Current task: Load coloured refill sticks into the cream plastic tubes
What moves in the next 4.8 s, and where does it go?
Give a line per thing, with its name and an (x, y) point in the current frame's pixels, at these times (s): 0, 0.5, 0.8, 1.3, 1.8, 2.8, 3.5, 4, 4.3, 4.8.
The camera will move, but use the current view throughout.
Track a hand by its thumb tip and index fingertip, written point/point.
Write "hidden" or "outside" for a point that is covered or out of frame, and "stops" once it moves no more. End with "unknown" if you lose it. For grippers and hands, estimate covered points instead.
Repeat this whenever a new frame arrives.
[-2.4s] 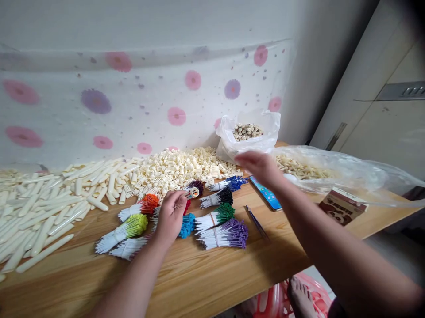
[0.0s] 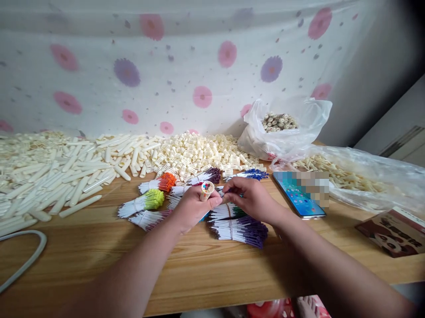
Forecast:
cream plastic pen tube: (206, 191) (199, 190) (200, 189) (204, 197) (209, 191) (217, 189) (213, 181) stops
blue-tipped refill stick: (221, 193) (217, 204) (238, 184) (234, 203) (222, 189) hidden hidden hidden hidden hidden
left hand: (222, 198)/(220, 206) (223, 198)/(222, 206) (214, 188)/(212, 194) (214, 188)/(212, 196) (219, 196)/(216, 185) (214, 193)/(210, 183) (208, 183)/(208, 182) stops
right hand: (226, 196)/(224, 195) (228, 195)/(221, 189) (254, 187)/(249, 186) (253, 217)/(237, 217) (232, 201)/(223, 196) (230, 193)/(225, 194) (257, 174)/(252, 176) (248, 179)/(243, 179) (251, 179)/(246, 181) (254, 178)/(251, 179)

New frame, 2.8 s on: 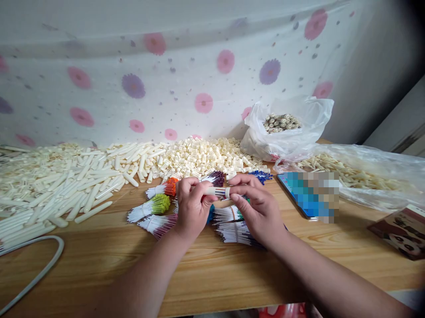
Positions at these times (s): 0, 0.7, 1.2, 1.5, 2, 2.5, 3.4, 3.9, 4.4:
cream plastic pen tube: (218, 192) (214, 184) (215, 185) (216, 184) (216, 183) (214, 197) (204, 199) (207, 199) (211, 202)
black-tipped refill stick: hidden hidden hidden hidden hidden (231, 202) (228, 203) (250, 205) (230, 206)
left hand: (215, 196)/(211, 187) (209, 187)/(209, 185) (211, 188)/(211, 185) (212, 188)/(211, 185) (211, 187)/(211, 186) (227, 202)/(224, 207) (225, 200)/(224, 209) (217, 193)/(216, 195) (221, 196)/(218, 194)
right hand: (231, 195)/(225, 196) (259, 176)/(254, 177) (250, 181)/(245, 182) (252, 181)/(248, 183) (256, 180)/(253, 181) (236, 193)/(233, 198) (231, 193)/(230, 197) (271, 213)/(259, 209) (241, 213)/(233, 210)

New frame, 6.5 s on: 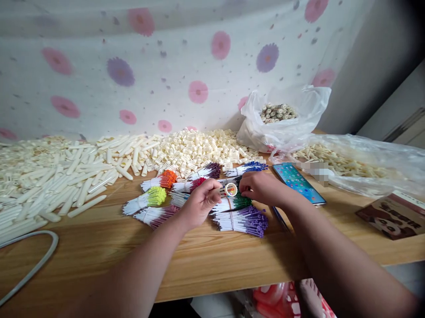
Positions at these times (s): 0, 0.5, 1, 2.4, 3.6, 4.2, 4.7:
cream plastic pen tube: (228, 189) (230, 191) (212, 185) (205, 188) (212, 184) (213, 184) (215, 175)
green-tipped refill stick: hidden hidden (248, 181) (268, 189) (226, 186) hidden hidden
left hand: (222, 195)/(222, 198) (222, 198)/(226, 206) (216, 194)/(219, 199) (212, 183)/(213, 184) (214, 193)/(214, 174) (212, 189)/(211, 179) (209, 182)/(210, 180)
right hand: (247, 192)/(243, 196) (243, 189)/(245, 194) (263, 174)/(262, 178) (278, 203)/(274, 205) (231, 190)/(225, 188) (231, 187)/(226, 188) (245, 177)/(243, 180)

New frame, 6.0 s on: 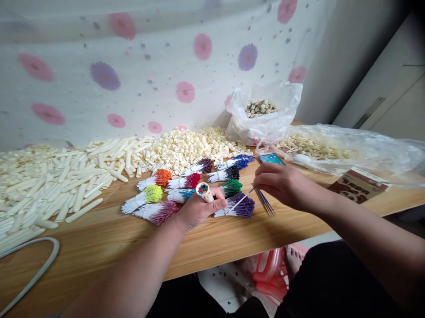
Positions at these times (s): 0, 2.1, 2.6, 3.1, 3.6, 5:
cream plastic pen tube: (205, 193) (208, 189) (209, 191) (212, 191) (216, 187) (213, 181)
purple-tipped refill stick: (240, 201) (253, 199) (231, 206) (229, 195) (225, 191) hidden
left hand: (231, 204)/(224, 209) (214, 185)/(216, 181) (214, 186)/(218, 186) (214, 186)/(218, 185) (210, 193)/(218, 176) (213, 186)/(209, 176)
right hand: (258, 185)/(256, 191) (271, 212)/(258, 199) (247, 224)/(232, 221) (242, 205)/(231, 206) (233, 194)/(224, 191) (232, 189)/(228, 187)

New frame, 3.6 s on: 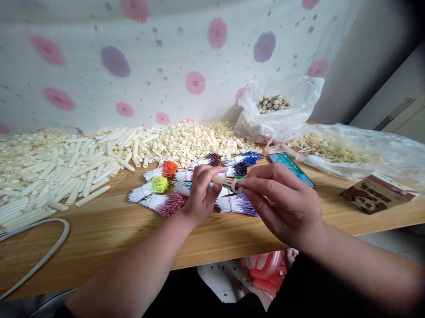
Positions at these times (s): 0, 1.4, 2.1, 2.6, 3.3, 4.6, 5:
cream plastic pen tube: (226, 182) (223, 176) (220, 172) (219, 174) (224, 173) (228, 174) (227, 170)
left hand: (221, 188)/(228, 172) (222, 181)/(218, 171) (217, 178)/(221, 181) (217, 176)/(219, 176) (219, 177)/(219, 185) stops
right hand: (247, 191)/(238, 187) (244, 186)/(240, 183) (258, 254)/(249, 258) (295, 156)/(290, 153) (300, 159)/(300, 161) (304, 144)/(304, 143) (291, 147)/(296, 146)

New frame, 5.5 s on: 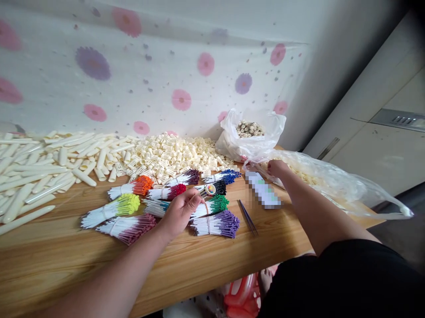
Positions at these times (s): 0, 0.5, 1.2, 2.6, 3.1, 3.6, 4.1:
cream plastic pen tube: (208, 190) (209, 191) (181, 192) (197, 199) (198, 198) (196, 196) (192, 191)
small cream plastic cap: hidden hidden hidden (211, 216) (216, 210) (213, 208) (207, 207)
left hand: (200, 196)/(202, 205) (204, 199)/(201, 205) (206, 201)/(210, 194) (218, 218)/(212, 217) (218, 213)/(213, 213) (216, 210)/(213, 209) (213, 206)/(214, 197)
right hand: (266, 169)/(268, 169) (277, 164)/(278, 166) (210, 230)/(201, 231) (216, 214)/(217, 218) (275, 191)/(275, 199) (276, 198)/(277, 205) (275, 199)/(275, 205)

